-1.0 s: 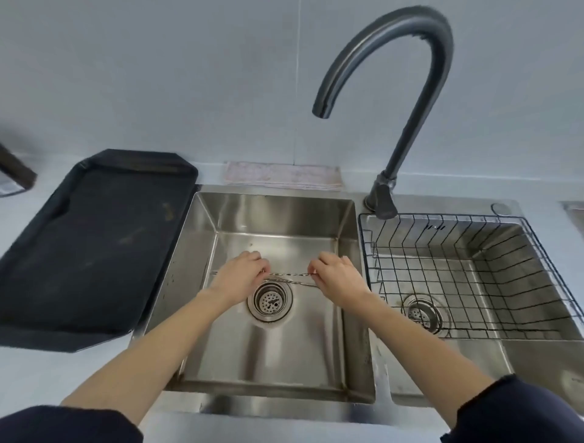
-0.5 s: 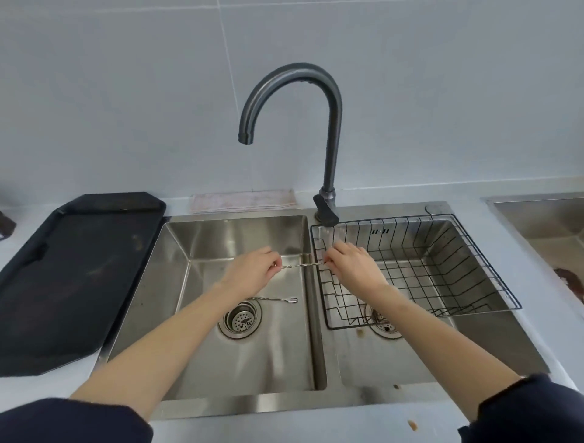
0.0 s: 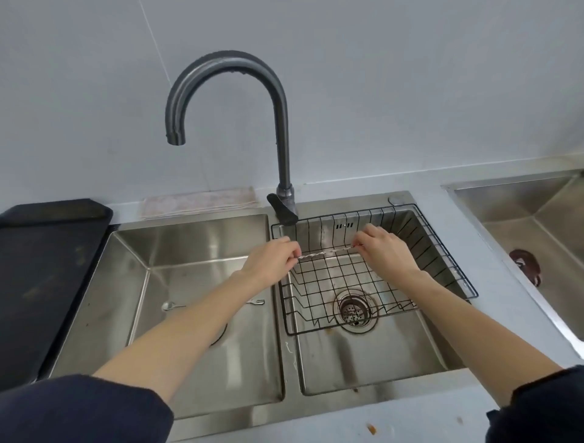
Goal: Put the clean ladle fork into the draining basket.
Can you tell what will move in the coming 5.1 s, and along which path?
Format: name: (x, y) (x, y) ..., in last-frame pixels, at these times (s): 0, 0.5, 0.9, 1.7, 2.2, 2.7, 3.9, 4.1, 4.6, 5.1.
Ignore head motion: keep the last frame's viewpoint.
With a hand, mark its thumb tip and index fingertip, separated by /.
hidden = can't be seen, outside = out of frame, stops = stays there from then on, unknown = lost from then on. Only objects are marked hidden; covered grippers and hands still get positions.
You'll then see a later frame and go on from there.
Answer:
twisted metal ladle fork: (327, 251) (350, 258) (349, 267) stops
twisted metal ladle fork: (213, 304) (213, 304) (213, 304) (213, 304) (213, 304) (213, 304) (212, 304) (214, 307) (208, 299) (193, 274)
left hand: (298, 254)/(300, 251) (324, 257)/(328, 257) (324, 267)/(327, 268) (310, 250)/(314, 248) (234, 268)/(241, 250) (180, 287)/(187, 265) (192, 303)/(193, 299) (189, 303)/(193, 301) (184, 291)/(186, 292) (162, 270)/(169, 270)
right hand: (358, 244)/(357, 243) (377, 251)/(376, 251) (374, 262)/(374, 262) (354, 249)/(349, 236) (282, 265)/(280, 252) (233, 281)/(232, 266) (232, 298)/(233, 296) (237, 297)/(236, 298) (234, 289)/(232, 286) (229, 272)/(222, 267)

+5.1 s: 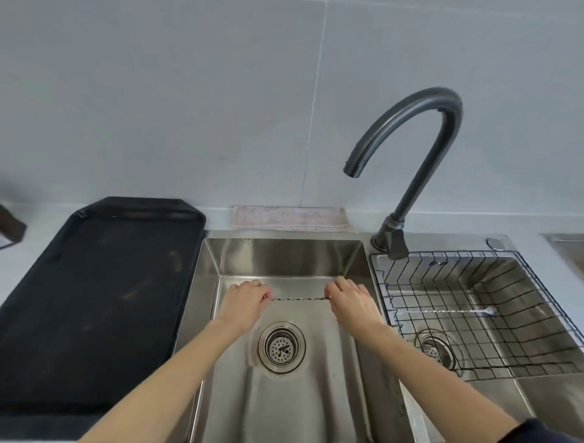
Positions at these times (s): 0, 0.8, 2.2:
twisted metal ladle fork: (297, 299) (344, 322) (473, 327)
left hand: (270, 291)/(271, 290) (311, 310)/(313, 307) (442, 319)/(440, 320)
right hand: (338, 303)/(330, 296) (389, 327)/(380, 321) (505, 319)/(494, 318)

